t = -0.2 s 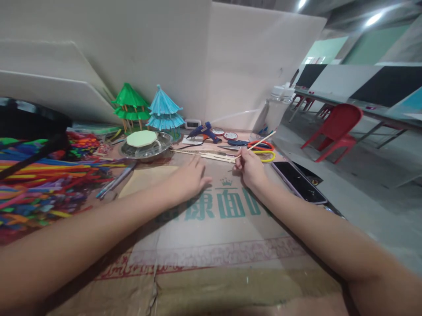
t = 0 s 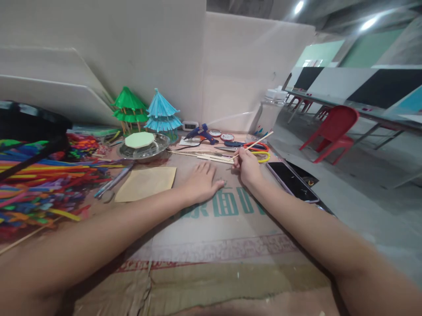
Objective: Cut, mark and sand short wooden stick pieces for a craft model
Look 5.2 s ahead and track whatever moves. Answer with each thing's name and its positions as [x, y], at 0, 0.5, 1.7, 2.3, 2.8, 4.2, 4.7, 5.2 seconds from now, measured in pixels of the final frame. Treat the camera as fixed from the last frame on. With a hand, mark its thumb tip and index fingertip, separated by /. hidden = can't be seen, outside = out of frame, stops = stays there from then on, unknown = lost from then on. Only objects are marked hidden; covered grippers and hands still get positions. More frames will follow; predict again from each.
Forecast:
yellow sandpaper sheet: [148, 183] [148, 183] [148, 183] [148, 183] [155, 183] [203, 204] stops
thin wooden stick: [253, 145] [257, 144] [260, 143] [258, 143] [258, 142] [221, 157] [220, 158] [210, 237]
left hand: [228, 185]/[220, 169] [224, 179]/[217, 165] [248, 220]/[245, 204] [207, 258]/[215, 238] [151, 200]/[158, 185] [197, 212]/[201, 204] stops
right hand: [238, 143]/[237, 154] [243, 140]/[240, 151] [249, 139]/[248, 150] [246, 140]/[246, 151] [245, 140]/[245, 152] [210, 177]/[212, 185] [209, 178]/[210, 185] [203, 205]/[213, 206]

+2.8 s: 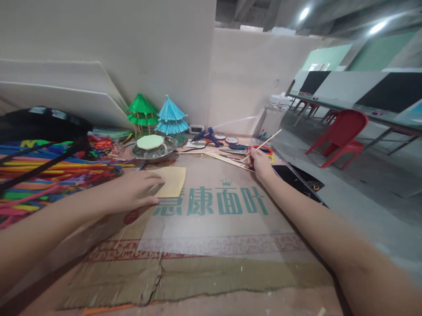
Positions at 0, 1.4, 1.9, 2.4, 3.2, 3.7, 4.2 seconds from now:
yellow sandpaper sheet: [164, 183] [210, 205] stops
thin wooden stick: [261, 146] [225, 160] [224, 160] [215, 232] [234, 161] [224, 163] [227, 164]
left hand: [160, 198]/[165, 185] [202, 210]/[206, 204] stops
right hand: [248, 144]/[248, 155] [215, 178]/[216, 186] [214, 179]/[215, 186] [209, 203]/[218, 204] [216, 176]/[218, 183] [214, 179]/[215, 185] [215, 179]/[216, 186]

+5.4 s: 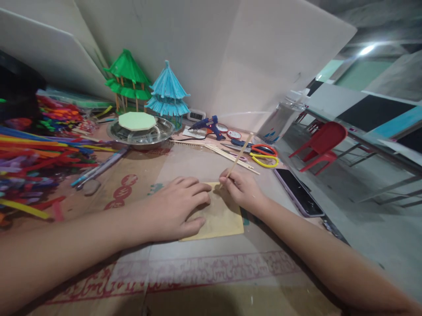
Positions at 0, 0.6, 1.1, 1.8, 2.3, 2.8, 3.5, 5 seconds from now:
thin wooden stick: [237, 159] [239, 148] [236, 146] [243, 158] [231, 173] [252, 151] [235, 161] [236, 160]
left hand: [202, 219]/[206, 208] [204, 218]/[205, 205] [206, 221]/[205, 204] [207, 208]/[207, 201] [211, 204]/[212, 202] [206, 196]/[206, 196] [206, 214]/[211, 200] [205, 215]/[210, 200]
right hand: [218, 176]/[219, 184] [218, 175]/[221, 181] [216, 172]/[220, 179] [232, 160]/[233, 174] [220, 176]/[218, 187] [229, 166]/[230, 176] [218, 180]/[221, 185] [218, 179]/[220, 186]

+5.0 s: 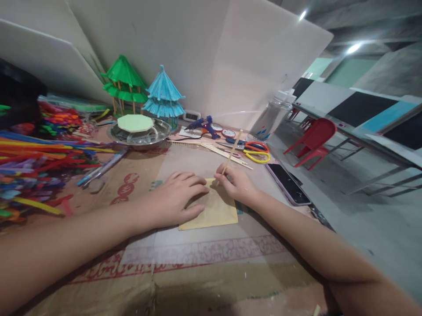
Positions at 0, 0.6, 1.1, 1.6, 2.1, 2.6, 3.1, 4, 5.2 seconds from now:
thin wooden stick: [229, 156] [228, 156] [228, 154] [226, 155] [240, 149] [245, 145] [222, 151] hidden hidden
thin wooden stick: hidden hidden hidden hidden hidden hidden hidden [207, 141] [223, 152]
left hand: [203, 207]/[208, 194] [202, 206]/[208, 194] [203, 206]/[208, 194] [203, 206]/[208, 194] [203, 206]/[208, 193] [203, 206]/[209, 192] [203, 204]/[208, 192] [210, 136]/[205, 130] [233, 157]/[224, 165]
right hand: [214, 174]/[216, 181] [213, 175]/[215, 181] [213, 173]/[214, 180] [212, 175]/[214, 180] [224, 156]/[227, 167] [238, 146]/[238, 164] [232, 163]/[234, 162] [232, 159]/[230, 161] [208, 186]/[212, 186]

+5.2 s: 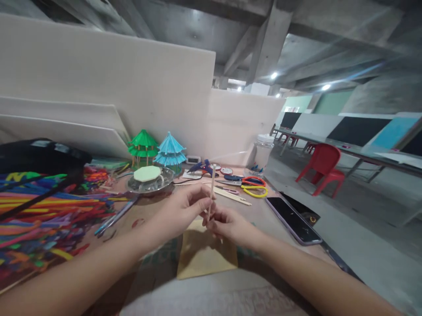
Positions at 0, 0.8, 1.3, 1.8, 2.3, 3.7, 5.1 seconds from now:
yellow-handled scissors: [245, 188] [245, 188] [245, 188] [245, 188] [244, 188] [241, 201] [235, 218]
thin wooden stick: [211, 195] [216, 230] [231, 191] [224, 193] [199, 208] [193, 176] [195, 182]
left hand: [216, 200]/[211, 207] [226, 217]/[217, 226] [221, 230]/[221, 231] [216, 221]/[221, 223] [207, 207]/[208, 208] [191, 181]/[198, 181] [193, 188]/[197, 187]
right hand: [201, 228]/[207, 227] [220, 203]/[217, 207] [226, 193]/[224, 203] [221, 201]/[220, 212] [249, 187]/[245, 176] [222, 204]/[222, 192] [211, 224]/[215, 212]

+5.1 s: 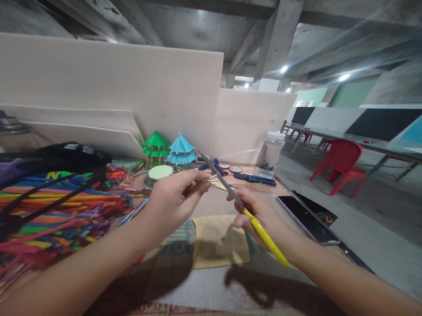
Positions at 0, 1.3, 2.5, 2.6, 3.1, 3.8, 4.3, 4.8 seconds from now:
yellow-handled scissors: [247, 213] [246, 211] [248, 206] [251, 202] [247, 213] [248, 212] [249, 205] [245, 213]
thin wooden stick: [208, 178] [208, 177] [208, 176] [205, 173] [209, 175] [209, 176] [202, 171] [207, 175]
left hand: [206, 184]/[210, 184] [205, 181]/[211, 184] [207, 175]/[208, 187] [209, 171]/[208, 187] [206, 174]/[204, 191] [203, 177]/[204, 191] [205, 168]/[208, 180] [207, 173]/[206, 193]
right hand: [224, 218]/[227, 208] [226, 220]/[229, 208] [235, 214]/[230, 205] [249, 211]/[229, 200] [235, 226]/[225, 205] [229, 221]/[226, 208] [231, 215]/[230, 203] [228, 227]/[222, 205]

